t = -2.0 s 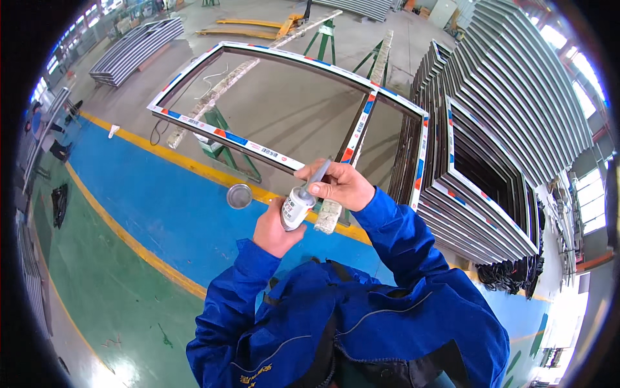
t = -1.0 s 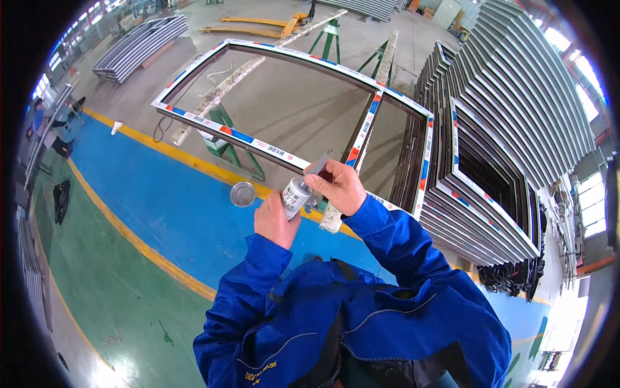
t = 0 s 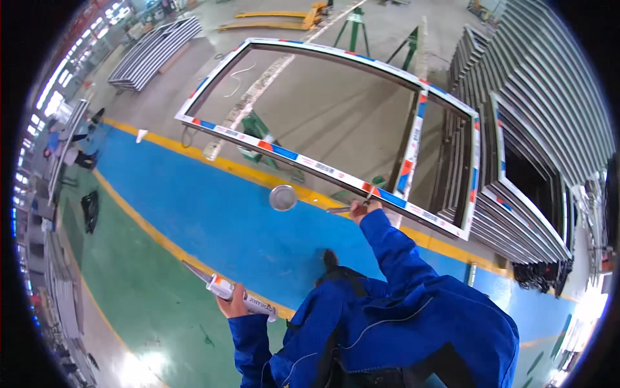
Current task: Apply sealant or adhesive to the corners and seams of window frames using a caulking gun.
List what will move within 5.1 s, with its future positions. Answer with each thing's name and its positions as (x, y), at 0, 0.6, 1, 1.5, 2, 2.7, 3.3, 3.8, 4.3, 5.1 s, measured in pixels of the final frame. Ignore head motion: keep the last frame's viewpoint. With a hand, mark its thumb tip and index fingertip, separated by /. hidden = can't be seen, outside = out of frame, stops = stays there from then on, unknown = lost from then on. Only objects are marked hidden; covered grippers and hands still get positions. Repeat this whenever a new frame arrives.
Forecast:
white sealant cartridge with nozzle: (240, 298) (227, 269) (212, 239) (175, 212) (171, 197) (163, 189) (177, 188) (206, 193) (253, 195) (383, 202)
metal caulking gun with red trigger: (356, 207) (343, 205) (269, 215) (212, 224) (202, 213) (192, 219) (212, 217) (234, 219) (302, 222) (433, 231)
left hand: (238, 285)/(225, 280) (222, 255)/(215, 253) (193, 225)/(201, 225) (150, 199)/(163, 197) (144, 183)/(154, 180) (141, 178)/(142, 170) (154, 177)/(165, 171) (184, 181)/(196, 172) (232, 176)/(243, 174) (365, 185)/(373, 182)
right hand: (370, 192)/(359, 195) (347, 223)/(350, 228) (320, 262)/(325, 266) (286, 281)/(286, 278) (277, 280)/(277, 275) (277, 281)/(277, 275) (300, 270)/(298, 258) (331, 284)/(327, 262) (408, 290)/(404, 267) (422, 253)/(414, 228)

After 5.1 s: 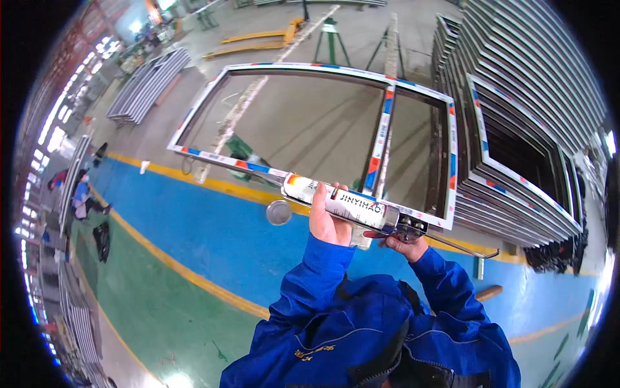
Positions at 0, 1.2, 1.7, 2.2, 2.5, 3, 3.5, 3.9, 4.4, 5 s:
white sealant cartridge with nozzle: (336, 201) (436, 155) (443, 162) (437, 194) (427, 194) stops
metal caulking gun with red trigger: (396, 223) (478, 168) (486, 172) (476, 199) (463, 199) (459, 196) (456, 195) (455, 195) (456, 195) (460, 197)
left hand: (314, 187)/(325, 183) (391, 147)/(394, 136) (401, 165)/(408, 158) (418, 191)/(431, 197) (409, 192)/(421, 198) (405, 193)/(416, 199) (403, 193)/(412, 200) (403, 193)/(413, 199) (405, 192)/(415, 198) (409, 193)/(419, 200)
right hand: (388, 247)/(381, 224) (489, 195)/(470, 188) (495, 200)/(476, 195) (486, 214)/(470, 215) (476, 210)/(461, 213) (472, 205)/(460, 210) (470, 204)/(458, 210) (468, 207)/(459, 209) (469, 205)/(460, 211) (472, 208)/(464, 214)

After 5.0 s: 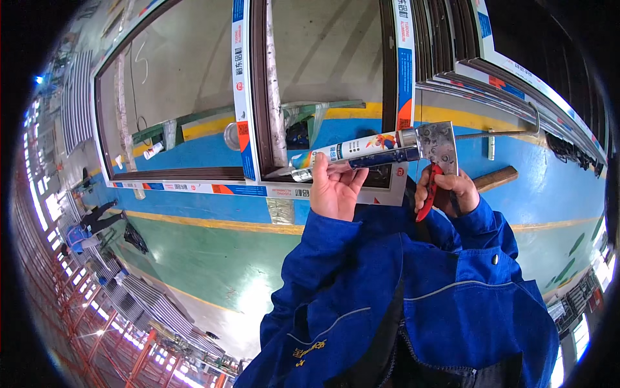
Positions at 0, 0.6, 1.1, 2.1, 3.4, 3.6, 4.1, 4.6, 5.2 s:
white sealant cartridge with nozzle: (349, 149) (342, 148) (340, 149) (338, 149) (335, 147) (336, 146) (333, 144) (327, 146) (309, 157)
metal caulking gun with red trigger: (421, 145) (413, 139) (410, 138) (409, 138) (407, 137) (410, 138) (408, 136) (404, 133) (383, 143)
left hand: (316, 156)/(341, 157) (307, 156)/(333, 163) (305, 157)/(329, 157) (305, 155)/(331, 156) (303, 154)/(328, 149) (304, 152)/(329, 146) (303, 149)/(329, 142) (294, 148)/(321, 141) (281, 155)/(312, 145)
right hand: (441, 177)/(426, 179) (433, 169)/(418, 172) (430, 170)/(416, 171) (428, 171)/(415, 172) (423, 174)/(411, 173) (425, 175)/(413, 174) (426, 177)/(413, 175) (422, 182)/(410, 178) (395, 221)/(389, 211)

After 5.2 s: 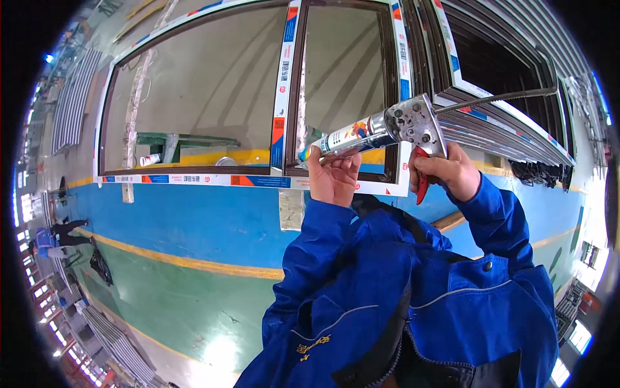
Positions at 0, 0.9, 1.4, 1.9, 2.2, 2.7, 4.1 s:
white sealant cartridge with nozzle: (346, 137) (324, 143) (331, 141) (320, 162) (275, 92) (266, 138) (270, 120)
metal caulking gun with red trigger: (402, 124) (373, 119) (380, 115) (318, 143) (227, 109) (197, 157) (209, 121)
left hand: (312, 147)/(337, 141) (296, 150)/(325, 141) (304, 147)/(339, 144) (325, 200)/(342, 174) (222, 138)/(244, 126) (167, 181)/(209, 171) (198, 145)/(219, 134)
right hand: (422, 162)/(413, 167) (393, 176)/(397, 189) (400, 179)/(400, 184) (310, 194)/(322, 177) (230, 204)/(264, 154) (285, 125)/(277, 127) (288, 112)/(288, 115)

